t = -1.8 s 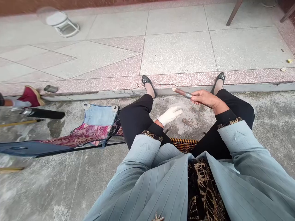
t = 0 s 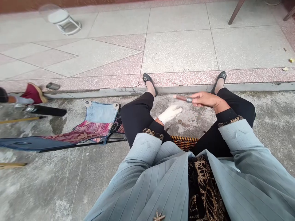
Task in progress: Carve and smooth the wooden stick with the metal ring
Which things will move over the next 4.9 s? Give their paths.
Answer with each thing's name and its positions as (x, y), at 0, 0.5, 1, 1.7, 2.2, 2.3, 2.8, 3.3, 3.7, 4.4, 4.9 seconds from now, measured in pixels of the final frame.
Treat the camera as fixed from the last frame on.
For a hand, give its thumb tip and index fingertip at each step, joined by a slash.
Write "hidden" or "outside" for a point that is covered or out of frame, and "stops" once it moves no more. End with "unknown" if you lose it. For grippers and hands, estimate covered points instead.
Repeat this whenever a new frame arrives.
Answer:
wooden stick with metal ring: (195, 101) (203, 103) (195, 101) (201, 107) (197, 94) (196, 95) (205, 111) (201, 95) (204, 109) (201, 100) (194, 102)
small curved wooden piece: (182, 123) (183, 121) (183, 122) (184, 122) (186, 118) (188, 117) (182, 124) (191, 119) (182, 120) (186, 118) (187, 117)
right hand: (191, 104)/(185, 103) (192, 104)/(190, 102) (191, 105)/(185, 103) (190, 110)/(193, 111) (193, 95)/(190, 96) (191, 94)/(190, 96) (195, 120)/(197, 119) (192, 92)/(192, 94) (194, 119)/(196, 118) (192, 99)/(193, 99) (189, 106)/(187, 107)

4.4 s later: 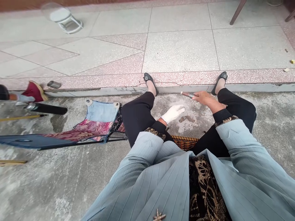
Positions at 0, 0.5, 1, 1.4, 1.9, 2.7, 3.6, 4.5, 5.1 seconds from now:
wooden stick with metal ring: (202, 99) (195, 102) (200, 98) (201, 113) (197, 96) (205, 101) (207, 107) (202, 102) (196, 96)
small curved wooden piece: (186, 118) (187, 117) (184, 118) (182, 119) (187, 122) (194, 127) (193, 125) (186, 123) (180, 121)
right hand: (192, 99)/(193, 99) (189, 105)/(188, 106) (192, 98)/(192, 98) (194, 119)/(193, 119) (190, 93)/(192, 96) (193, 102)/(195, 102) (193, 113)/(196, 113) (191, 102)/(193, 104) (189, 96)/(193, 100)

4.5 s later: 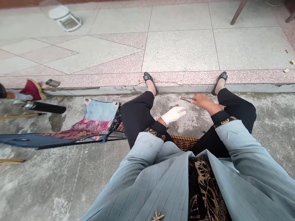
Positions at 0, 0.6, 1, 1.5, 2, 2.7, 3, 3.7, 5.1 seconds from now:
wooden stick with metal ring: (201, 103) (196, 97) (204, 106) (195, 110) (202, 105) (201, 100) (202, 101) (203, 102) (205, 111)
small curved wooden piece: (185, 123) (180, 121) (189, 120) (186, 121) (190, 121) (189, 129) (185, 129) stops
left hand: (186, 112)/(184, 114) (187, 109)/(185, 113) (187, 109)/(184, 113) (187, 109)/(185, 112) (190, 113)/(185, 120) (190, 113)/(185, 119) (186, 112)/(184, 116) (189, 114)/(185, 118) (189, 111)/(185, 115)
right hand: (190, 102)/(193, 104) (189, 96)/(192, 100) (193, 108)/(195, 108) (189, 115)/(192, 115) (192, 105)/(195, 106) (192, 99)/(194, 101) unknown

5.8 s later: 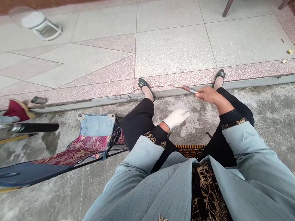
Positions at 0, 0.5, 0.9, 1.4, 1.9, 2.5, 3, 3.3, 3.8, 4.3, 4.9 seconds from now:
wooden stick with metal ring: (201, 95) (204, 105) (206, 95) (197, 100) (197, 98) (199, 97) (205, 102) (204, 113) (201, 100) (201, 95) (206, 103)
small curved wooden piece: (186, 127) (181, 122) (180, 123) (180, 125) (187, 122) (183, 128) (187, 123) (186, 119) (182, 121) (187, 122) (189, 122)
left hand: (190, 113)/(187, 118) (183, 105)/(180, 111) (185, 110)/(181, 115) (185, 107)/(182, 113) (188, 108)/(185, 113) (188, 109)/(186, 114) (186, 110)/(183, 111) (187, 111)/(184, 114) (189, 113)/(185, 116) (188, 107)/(185, 111) (191, 116)/(187, 118)
right hand: (195, 95)/(196, 99) (200, 110)/(199, 112) (193, 98)/(192, 97) (192, 102)/(187, 104) (188, 95)/(188, 96) (195, 96)/(193, 100) (191, 103)/(194, 102) (193, 120)/(194, 118) (190, 99)/(191, 99) (196, 96)/(191, 99) (192, 105)/(194, 105)

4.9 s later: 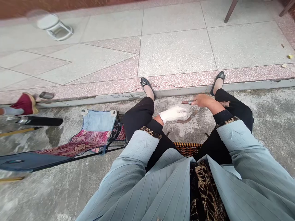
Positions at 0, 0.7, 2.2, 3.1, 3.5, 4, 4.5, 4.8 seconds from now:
wooden stick with metal ring: (205, 103) (196, 99) (196, 109) (202, 90) (202, 90) (198, 91) (199, 93) (211, 107)
left hand: (188, 114)/(185, 117) (188, 110)/(185, 114) (186, 107)/(183, 111) (185, 104)/(186, 106) (186, 105)/(187, 108) (188, 108)/(188, 111) (187, 106)/(189, 109) (187, 110)/(187, 114)
right hand: (190, 104)/(193, 105) (189, 98)/(189, 101) (192, 113)/(190, 112) (200, 85)/(198, 88) (200, 85)/(199, 89) (192, 90)/(193, 90) (190, 91)/(190, 87) (199, 118)/(196, 117)

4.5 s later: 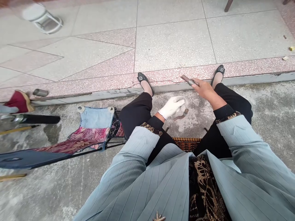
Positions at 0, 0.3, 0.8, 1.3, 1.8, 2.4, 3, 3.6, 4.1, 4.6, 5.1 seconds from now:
wooden stick with metal ring: (197, 88) (210, 103) (195, 97) (193, 96) (194, 100) (197, 106) (190, 98) (191, 99) (192, 103) (191, 101) (194, 112)
small curved wooden piece: (183, 115) (182, 115) (181, 114) (178, 114) (178, 117) (179, 115) (179, 113) (177, 120) (177, 119) (175, 119) (179, 124)
left hand: (186, 101)/(187, 104) (185, 106)/(185, 109) (182, 101)/(183, 102) (181, 97)/(184, 95) (183, 100)/(186, 103) (187, 110)/(191, 113) (179, 94)/(179, 94) (181, 97)/(183, 99) (183, 104)/(184, 104) (185, 100)/(183, 100) (181, 106)/(183, 107)
right hand: (189, 86)/(188, 82) (197, 114)/(195, 112) (192, 97)/(185, 95) (189, 93)/(186, 93) (193, 98)/(184, 98) (196, 105)/(184, 108) (185, 90)/(187, 92) (191, 94)/(189, 97) (194, 101)/(187, 104) (189, 98)/(181, 96) (191, 102)/(193, 105)

